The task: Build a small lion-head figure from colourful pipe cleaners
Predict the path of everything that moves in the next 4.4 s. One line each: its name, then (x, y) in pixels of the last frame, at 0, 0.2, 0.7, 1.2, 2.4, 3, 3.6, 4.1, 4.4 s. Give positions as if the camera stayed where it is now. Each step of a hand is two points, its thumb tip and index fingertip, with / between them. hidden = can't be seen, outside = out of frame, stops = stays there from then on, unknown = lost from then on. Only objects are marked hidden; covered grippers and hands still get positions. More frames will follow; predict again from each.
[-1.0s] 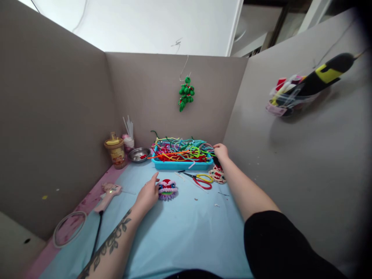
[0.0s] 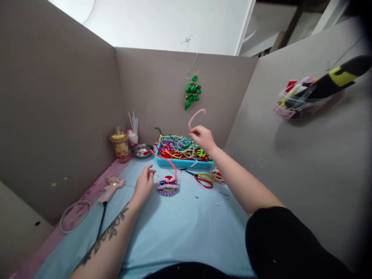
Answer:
orange pipe cleaner: (167, 160) (168, 175) (162, 177) (160, 177) (147, 166) (145, 168) (167, 170) (167, 176) (155, 184)
pink pipe cleaner: (192, 118) (162, 151) (151, 162) (150, 164) (162, 177) (173, 147) hidden hidden hidden
left hand: (152, 174)/(152, 166) (156, 173)/(157, 168) (158, 172)/(160, 172) (144, 171)/(144, 167) (157, 172)/(159, 168) (147, 169)/(147, 165) (160, 179)/(163, 174) (159, 179)/(162, 179) (169, 185)/(172, 181)
right hand: (193, 135)/(189, 134) (180, 158)/(175, 157) (176, 172)/(173, 175) (179, 182)/(176, 178) (166, 191)/(163, 183) (184, 154)/(181, 154) (181, 175)/(176, 173) (188, 173)/(186, 173) (178, 182)/(176, 183)

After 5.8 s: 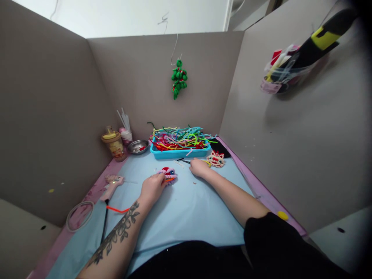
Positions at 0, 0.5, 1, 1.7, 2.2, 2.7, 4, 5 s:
orange pipe cleaner: (135, 204) (145, 191) (156, 180) (164, 171) (164, 173) (164, 174) (143, 178) (136, 200)
translucent white glue stick: hidden (188, 162) (173, 168) (166, 173) (164, 173) (164, 173) (162, 189) (169, 175)
left hand: (167, 183)/(165, 184) (164, 175)/(165, 172) (163, 171)/(165, 170) (165, 172)/(166, 173) (169, 175)/(169, 175) (169, 175)/(169, 174) (166, 179)/(168, 180) (167, 172)/(169, 179)
right hand: (192, 167)/(191, 167) (197, 162)/(190, 160) (173, 173)/(169, 168) (168, 177)/(168, 174) (169, 176)/(168, 173) (170, 175)/(168, 173) (171, 179)/(168, 182) (171, 176)/(168, 177)

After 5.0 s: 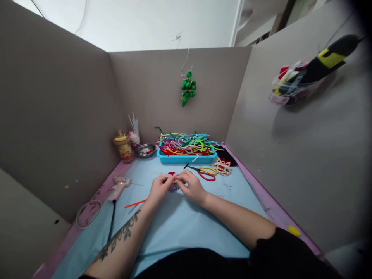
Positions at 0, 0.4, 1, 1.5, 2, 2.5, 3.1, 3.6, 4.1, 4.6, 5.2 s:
orange pipe cleaner: (143, 201) (144, 196) (145, 193) (144, 194) (146, 197) (177, 177) (175, 177) (178, 182) (177, 182) (176, 180) (177, 176)

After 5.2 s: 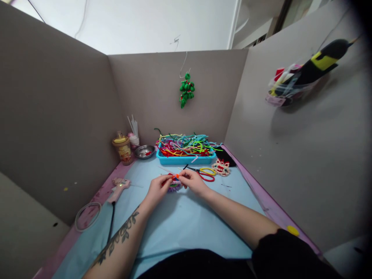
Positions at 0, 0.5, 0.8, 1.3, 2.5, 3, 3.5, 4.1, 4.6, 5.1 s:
orange pipe cleaner: (176, 177) (176, 177) (177, 177) (176, 178) (177, 179) (153, 212) (160, 206) (160, 204) (159, 206) (157, 205)
translucent white glue stick: (177, 177) (177, 176) (177, 177) (177, 178) (180, 181) (178, 176) (177, 177) (176, 178) (176, 180) (178, 188)
right hand: (178, 178)/(179, 179) (181, 177)/(180, 179) (182, 178)/(180, 181) (181, 181)/(179, 182) (180, 182)/(182, 184) (178, 178)/(181, 180) (182, 177)/(182, 179) (181, 179)/(180, 181) (178, 182)/(178, 184) (178, 185)/(177, 192)

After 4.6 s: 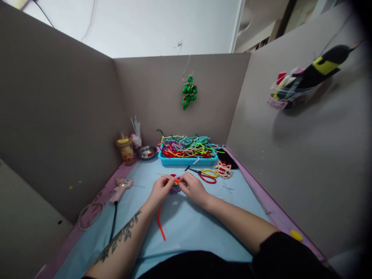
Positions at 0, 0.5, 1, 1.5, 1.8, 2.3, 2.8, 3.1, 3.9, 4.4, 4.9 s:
translucent white glue stick: (178, 181) (180, 189) (182, 188) (181, 181) (179, 179) (179, 178) (179, 179) (178, 181) (183, 187) (182, 181) (179, 178)
right hand: (180, 183)/(180, 185) (179, 186)/(178, 193) (180, 186)/(180, 188) (180, 183)/(182, 184) (179, 180)/(181, 182) (182, 180)/(181, 181) (183, 180)/(184, 184) (180, 182)/(180, 183) (181, 185)/(182, 188) (181, 179)/(182, 183) (179, 179)/(182, 183)

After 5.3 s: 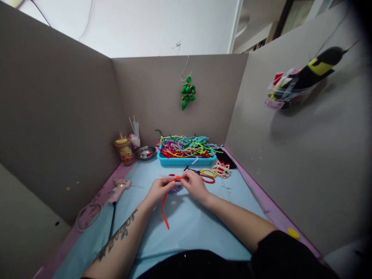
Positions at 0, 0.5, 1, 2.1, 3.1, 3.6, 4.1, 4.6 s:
orange pipe cleaner: (165, 199) (166, 198) (162, 202) (158, 203) (159, 203) (172, 197) (163, 199) (161, 203)
translucent white glue stick: (178, 178) (178, 179) (177, 182) (180, 182) (178, 179) (178, 179) (177, 182) (182, 191)
right hand: (182, 179)/(182, 181) (183, 179)/(185, 184) (178, 185)/(179, 183) (181, 183)/(184, 184) (183, 180)/(184, 183) (183, 181)/(182, 184) (176, 186)/(177, 185) (180, 188)/(178, 193)

